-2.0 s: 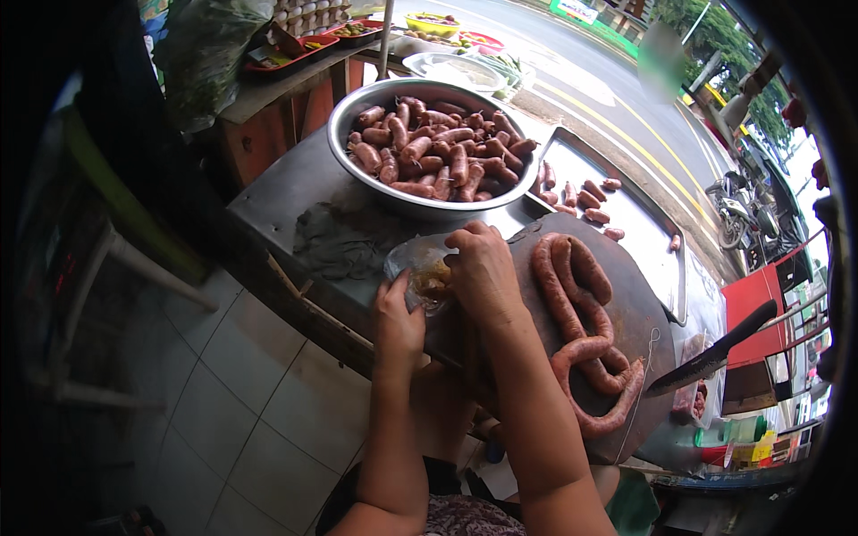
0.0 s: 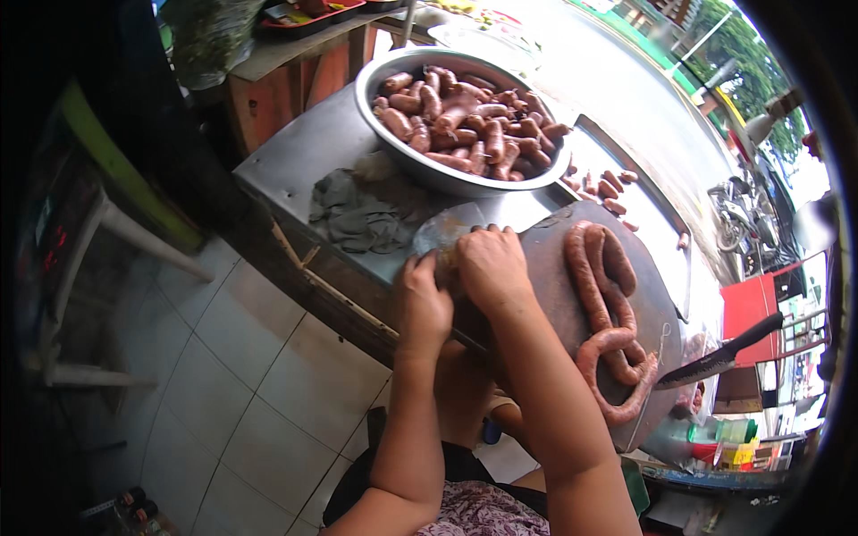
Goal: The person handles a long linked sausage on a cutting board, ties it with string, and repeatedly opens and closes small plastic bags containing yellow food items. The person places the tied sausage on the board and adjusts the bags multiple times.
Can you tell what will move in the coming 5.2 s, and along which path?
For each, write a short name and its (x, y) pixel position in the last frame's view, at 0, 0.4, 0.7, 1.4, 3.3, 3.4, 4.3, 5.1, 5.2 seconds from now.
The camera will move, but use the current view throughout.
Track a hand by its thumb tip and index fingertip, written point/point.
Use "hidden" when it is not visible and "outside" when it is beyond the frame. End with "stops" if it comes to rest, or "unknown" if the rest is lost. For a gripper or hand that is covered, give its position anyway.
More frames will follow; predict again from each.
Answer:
clear plastic bag of yellow food: (445, 243) (448, 248) (449, 248) (449, 245) (447, 247) (446, 248) (444, 248) (426, 243) (422, 241)
left hand: (435, 278)/(433, 250) (445, 278)/(436, 242) (431, 269)/(417, 236) (446, 271)/(439, 242) (435, 279)/(427, 239) (436, 279)/(428, 241) (430, 277)/(429, 241) (413, 287)/(411, 252) (412, 284)/(408, 251)
right hand: (466, 260)/(470, 259) (472, 237)/(478, 235) (478, 232)/(478, 230) (472, 226)/(468, 225) (464, 257)/(467, 244) (463, 260)/(467, 248) (471, 254)/(467, 245) (439, 274)/(443, 272) (434, 276)/(441, 273)

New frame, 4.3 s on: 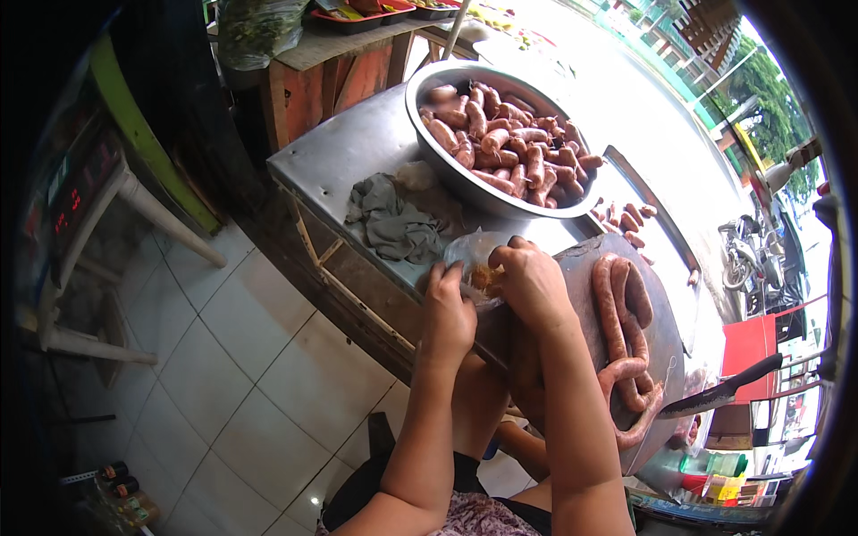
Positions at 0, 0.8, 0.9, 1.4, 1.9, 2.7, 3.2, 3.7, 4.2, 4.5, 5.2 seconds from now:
clear plastic bag of yellow food: (477, 268) (458, 262) (451, 259) (443, 252) (456, 261) (468, 280) (485, 279) stops
crumpled grey rag: (394, 221) (394, 221) (394, 221) (394, 221) (394, 221) (394, 221) (394, 221) (394, 221) (394, 221) (371, 210) (381, 209)
small pale morsel of food: hidden hidden hidden hidden hidden (477, 262) (504, 259) hidden hidden hidden hidden
left hand: (458, 295)/(461, 259) (441, 303)/(443, 268) (440, 300)/(438, 266) (427, 284)/(427, 253) (441, 296)/(446, 257) (421, 282)/(422, 245) (416, 281)/(419, 249) (412, 276)/(415, 248) (407, 270)/(388, 235) (378, 268)/(345, 241) (379, 259)/(369, 242)
right hand: (500, 277)/(498, 268) (467, 293)/(471, 291) (461, 294)/(468, 292) (446, 291)/(452, 285) (471, 291)/(471, 283) (483, 269)/(484, 252) (515, 266)/(513, 238) outside (463, 270)/(466, 205) (390, 234)/(381, 190) (381, 249)/(388, 215)

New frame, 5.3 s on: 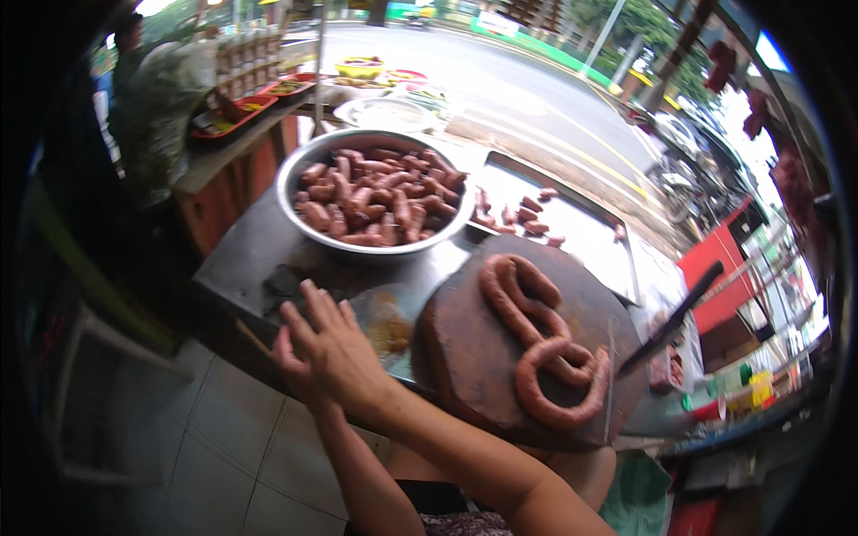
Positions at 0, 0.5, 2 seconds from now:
left hand: (304, 333)/(289, 322) (451, 339)/(450, 304) (526, 476)/(530, 436)
right hand: (303, 349)/(294, 306) (489, 492)/(485, 469) (590, 440)/(593, 435)

